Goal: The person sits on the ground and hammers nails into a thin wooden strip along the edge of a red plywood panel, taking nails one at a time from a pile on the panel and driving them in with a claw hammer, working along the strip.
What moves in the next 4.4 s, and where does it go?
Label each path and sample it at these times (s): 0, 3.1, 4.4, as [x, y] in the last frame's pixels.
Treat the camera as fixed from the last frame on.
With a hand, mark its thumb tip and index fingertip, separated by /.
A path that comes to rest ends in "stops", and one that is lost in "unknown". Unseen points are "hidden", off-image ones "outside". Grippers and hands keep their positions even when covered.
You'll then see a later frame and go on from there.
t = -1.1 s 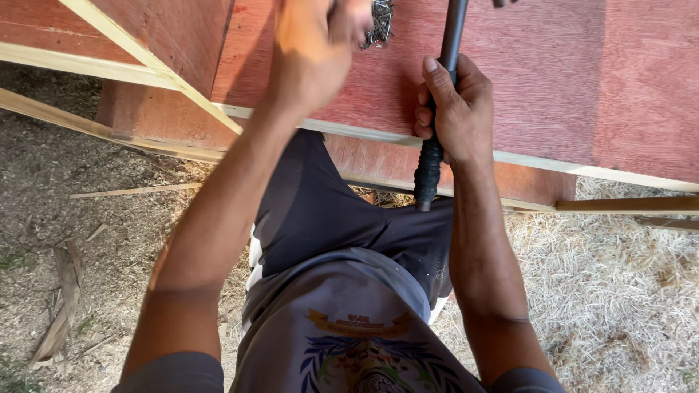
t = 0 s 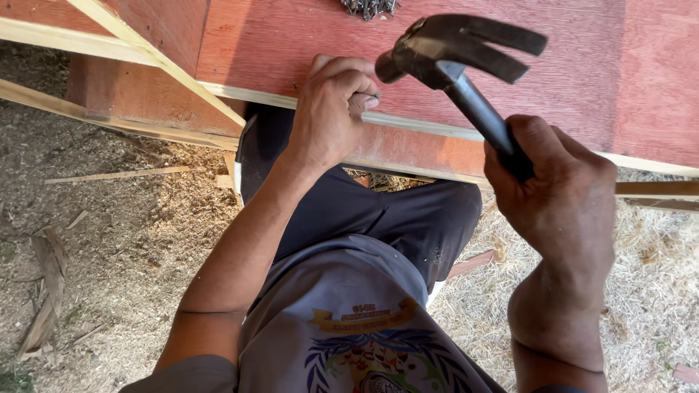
claw hammer: [472, 104] [504, 69] [516, 139]
left hand: [368, 98]/[373, 96] [409, 7]/[408, 19] [432, 109]/[430, 112]
right hand: [482, 141]/[498, 134] [479, 76]/[486, 85] [534, 181]/[548, 184]

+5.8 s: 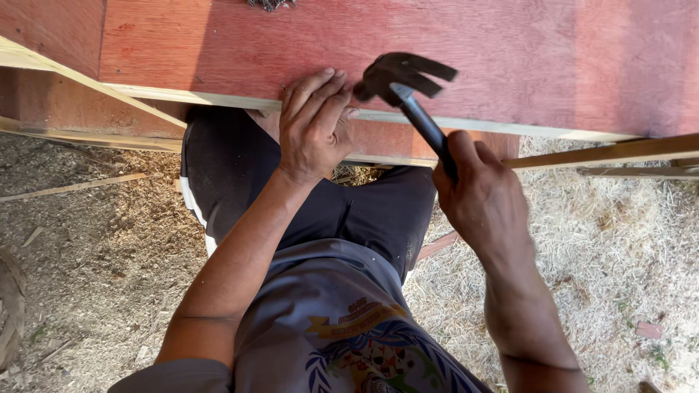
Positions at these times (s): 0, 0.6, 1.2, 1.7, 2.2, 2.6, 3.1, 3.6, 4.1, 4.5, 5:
claw hammer: [419, 118] [447, 106] [506, 103] [563, 91] [430, 103] [399, 80] [483, 42] [500, 50] [361, 88] [351, 99] [326, 53]
left hand: [347, 101]/[349, 84] [345, 101]/[345, 85] [327, 105]/[316, 83] [330, 99]/[319, 80] [331, 99]/[322, 86] [275, 92]/[279, 70] [264, 93]/[255, 77] [270, 92]/[265, 87] [273, 86]/[267, 80] [274, 86]/[264, 68] [192, 76]/[197, 62]
right hand: [452, 153]/[466, 158] [465, 146]/[476, 151] [495, 140]/[505, 135] [503, 128]/[501, 138] [461, 147]/[474, 141] [417, 117]/[431, 109] [452, 92]/[460, 91] [436, 102]/[446, 97] [400, 120]/[408, 115] [387, 128]/[394, 119] [333, 92]/[336, 83]

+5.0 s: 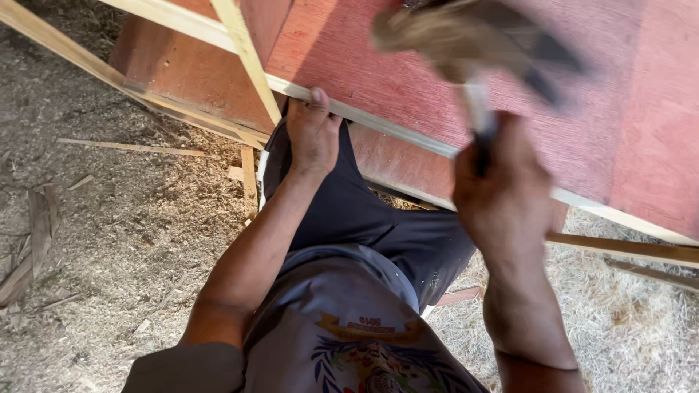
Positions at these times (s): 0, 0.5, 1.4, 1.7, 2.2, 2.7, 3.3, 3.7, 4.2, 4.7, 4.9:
claw hammer: [477, 109] [432, 108] [408, 129] [515, 116] [534, 120] [541, 143] [590, 210] [594, 227] [574, 228] [594, 230] [610, 232]
left hand: [315, 89]/[318, 78] [319, 89]/[316, 73] [320, 87]/[318, 77] [377, 134]/[375, 149] [417, 46]/[429, 31] [465, 77]/[472, 79] [524, 126]/[520, 127] [513, 169]/[520, 170] [508, 172]/[509, 170] [505, 149]/[518, 140] [487, 93]/[501, 89]
right hand: [468, 141]/[479, 135] [450, 146]/[458, 130] [425, 154]/[432, 140] [489, 136]/[498, 137] [512, 128]/[513, 129] [518, 147]/[521, 147] [561, 218]/[571, 217] [579, 249]/[593, 254] [574, 263]/[583, 264] [586, 256]/[591, 262] [599, 254]/[606, 259]

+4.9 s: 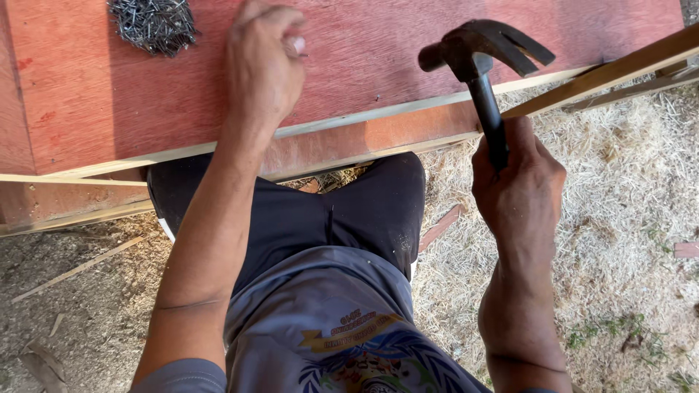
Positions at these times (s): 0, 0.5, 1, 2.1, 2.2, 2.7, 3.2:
claw hammer: [486, 106] [484, 111] [518, 115] [539, 119] [554, 118] [583, 116] [573, 117]
left hand: [295, 36]/[304, 24] [291, 53]/[300, 40] [464, 86]/[472, 70] [437, 81]/[441, 79] [438, 81]/[442, 80] [438, 85]/[440, 85] [435, 85]/[438, 85]
right hand: [488, 135]/[497, 136] [484, 140]/[492, 138] [508, 144]/[522, 144] [533, 149]/[548, 152] [541, 147]/[553, 152] [564, 148]/[571, 159] [558, 149]/[561, 154]

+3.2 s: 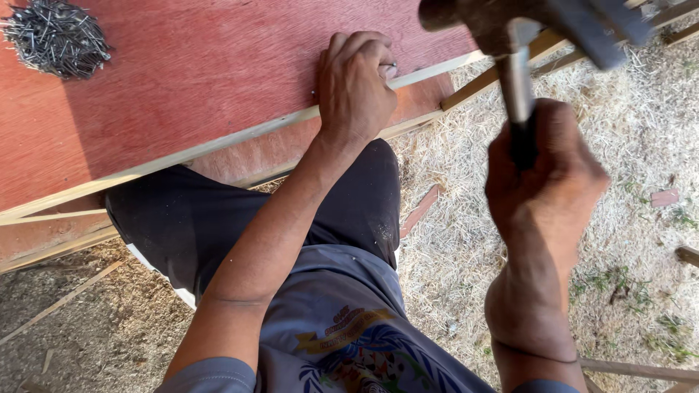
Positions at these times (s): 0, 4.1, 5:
left hand: [383, 69]/[387, 68] [427, 23]/[431, 19] unknown

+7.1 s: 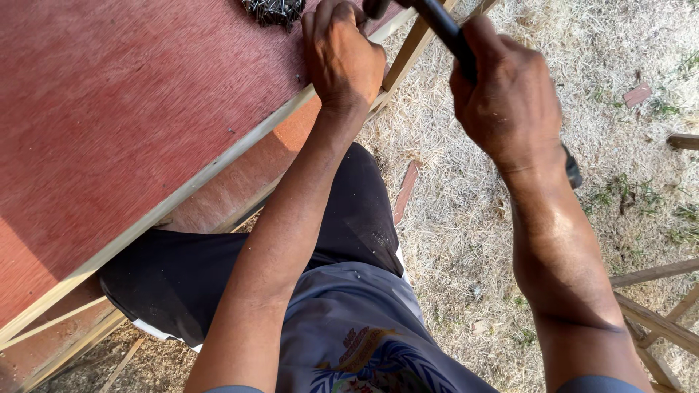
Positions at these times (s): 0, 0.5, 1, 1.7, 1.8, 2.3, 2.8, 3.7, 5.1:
claw hammer: [448, 33] [446, 38] [492, 34] [440, 39] [441, 40] [447, 33] outside [446, 16] [419, 41]
left hand: [363, 39]/[359, 23] [362, 37]/[356, 21] [367, 55]/[353, 25] [351, 45]/[337, 45] [353, 47]/[331, 43] [352, 33]/[313, 62] [351, 34]/[309, 62] [353, 31]/[315, 61] [278, 96]/[250, 99]
right hand: [465, 48]/[468, 46] [464, 61]/[465, 60] [492, 61]/[496, 58] [441, 74]/[458, 62] [441, 73]/[456, 61] [444, 61]/[458, 53] [492, 35]/outside [450, 56]/[458, 41] [416, 82]/[411, 59]

